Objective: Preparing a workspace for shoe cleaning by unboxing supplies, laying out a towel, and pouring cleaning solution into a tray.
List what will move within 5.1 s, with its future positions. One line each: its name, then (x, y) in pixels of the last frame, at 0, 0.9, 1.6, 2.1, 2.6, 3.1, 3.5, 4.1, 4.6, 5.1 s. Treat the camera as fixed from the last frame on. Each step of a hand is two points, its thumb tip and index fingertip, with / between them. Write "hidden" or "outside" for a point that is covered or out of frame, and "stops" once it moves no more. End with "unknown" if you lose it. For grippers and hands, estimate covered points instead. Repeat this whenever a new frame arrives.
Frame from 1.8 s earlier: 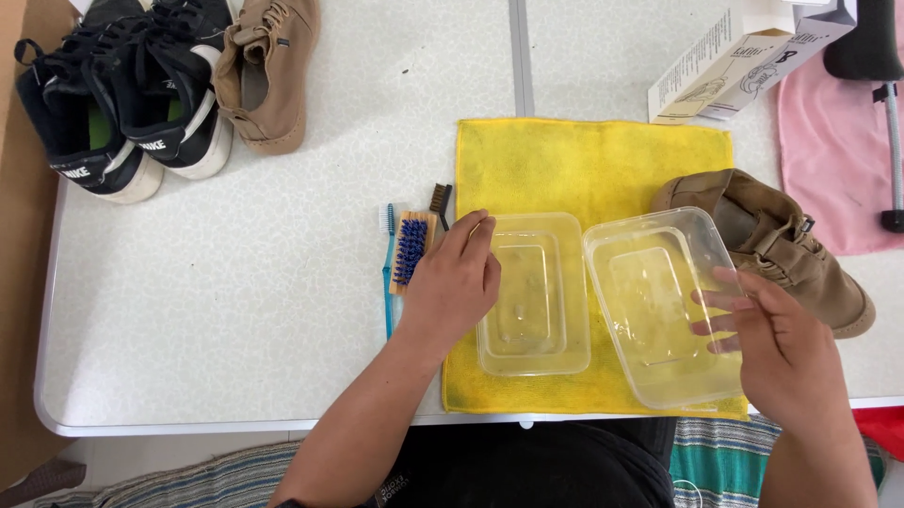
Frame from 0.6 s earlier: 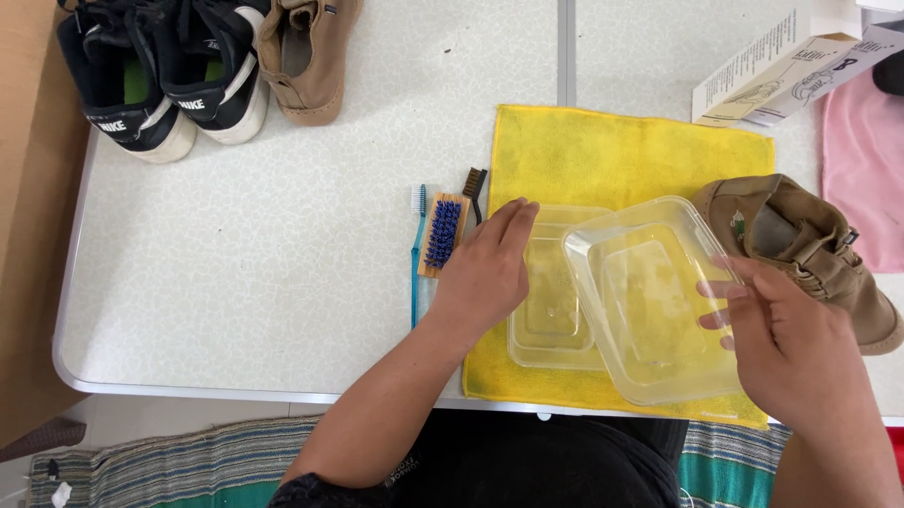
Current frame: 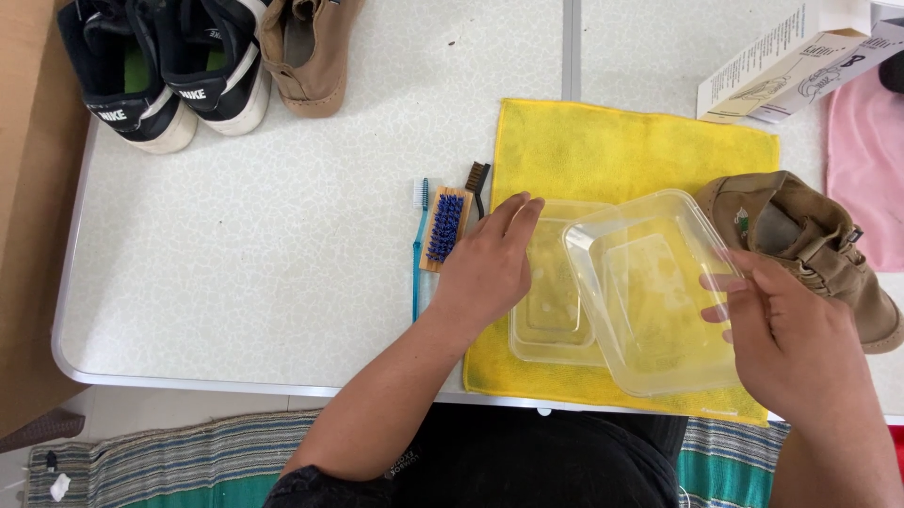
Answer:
clear plastic container: (655, 292) (655, 293) (651, 296) (650, 295) (650, 296) (647, 294) (653, 196) (599, 61) (608, 33) (608, 33)
left hand: (510, 247)/(537, 204) (509, 251)/(537, 206) (508, 252)/(537, 206) (508, 253)/(536, 208) (507, 250)/(538, 206) (507, 249)/(538, 197) (506, 245)/(529, 186) (511, 246)/(539, 193) (508, 244)/(538, 201) (522, 245)/(555, 212)
right hand: (748, 287)/(722, 258) (745, 288)/(723, 259) (739, 289)/(717, 254) (736, 289)/(724, 255) (734, 287)/(723, 251) (723, 283)/(702, 262) (729, 184)/(709, 168) (659, 50)/(654, 42) (615, 64)/(651, 18) (822, 79)/(864, 29)

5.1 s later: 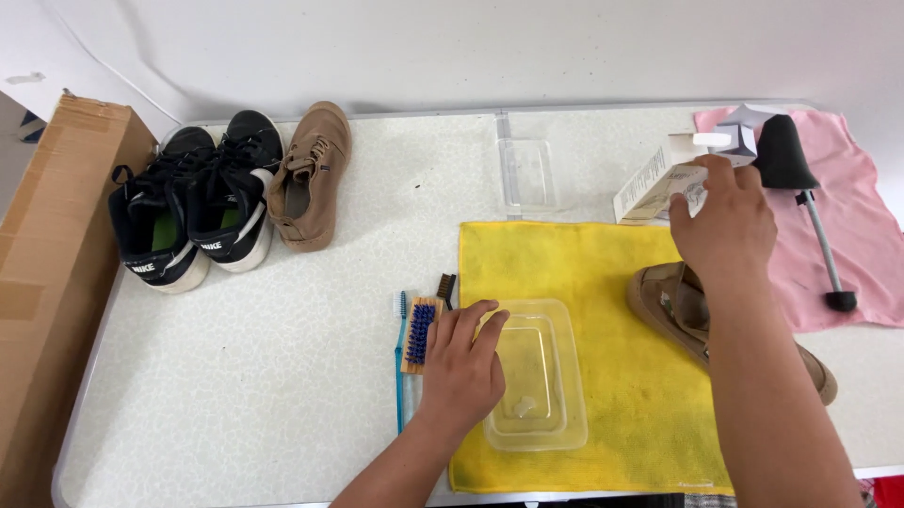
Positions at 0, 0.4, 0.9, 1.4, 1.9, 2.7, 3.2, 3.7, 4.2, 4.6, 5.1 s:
white and cream shoe-care box: (658, 181) (659, 195) (578, 375) (598, 451) (568, 384) (587, 497) (578, 487) (586, 476) (595, 494) stops
small white bottle: hidden hidden hidden hidden (663, 428) (647, 491) (660, 491) (655, 500) (650, 503) (668, 489) (667, 500)
left hand: (481, 344)/(503, 315) (479, 345)/(500, 316) (562, 445)/(489, 321) outside/(601, 456) (526, 470)/(481, 380) outside/(601, 490) outside/(578, 430) (577, 463)/(602, 448) outside/(618, 467) (591, 491)/(624, 458) (599, 485)/(617, 455)
right hand: (683, 198)/(699, 164) (681, 199)/(693, 200) (651, 388)/(668, 374) (650, 389)/(605, 379) (716, 374)/(663, 359) outside/(622, 447) (626, 490)/(624, 449) (620, 491)/(605, 472) (617, 480)/(613, 496) (619, 480)/(616, 458) (617, 486)/(613, 471)

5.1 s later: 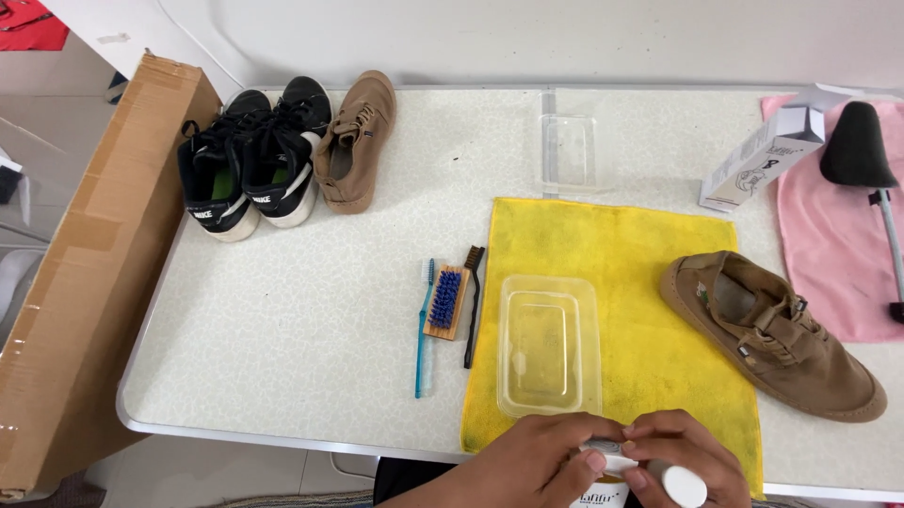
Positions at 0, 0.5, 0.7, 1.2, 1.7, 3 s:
white and cream shoe-care box: (605, 476) (591, 483) (618, 468) (715, 145) (724, 141) hidden
small white bottle: (677, 484) (645, 502) (697, 496) (763, 464) (743, 475) (708, 449)
left hand: (603, 452)/(628, 432) (605, 486)/(619, 450) (614, 499)/(637, 445) (720, 143)/(735, 98) (733, 137)/(740, 111) (808, 142)/(794, 146)
right hand: (625, 464)/(623, 450) (606, 476)/(598, 442) (642, 481)/(640, 445) (716, 446)/(721, 420) (693, 468)/(698, 440) (679, 445)/(662, 430)

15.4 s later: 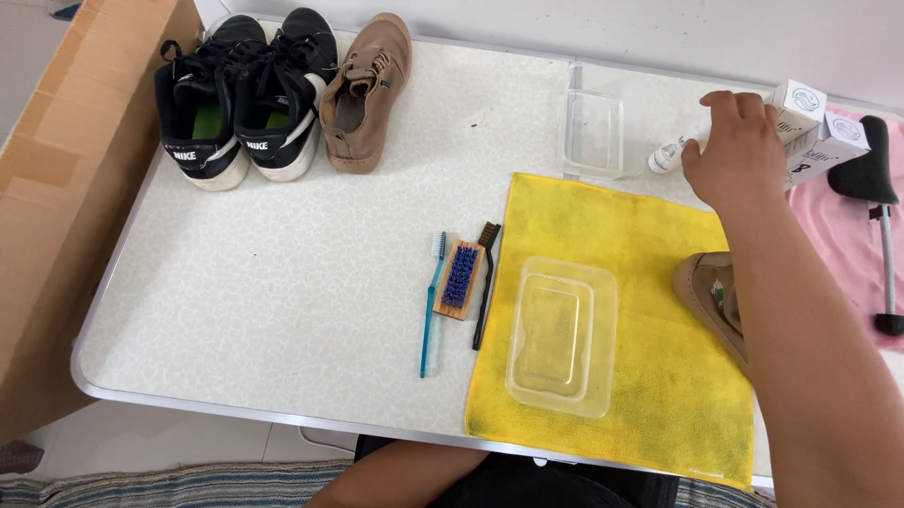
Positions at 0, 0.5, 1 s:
right hand: (695, 144)/(709, 104) (714, 125)/(724, 130) (661, 379)/(663, 386)

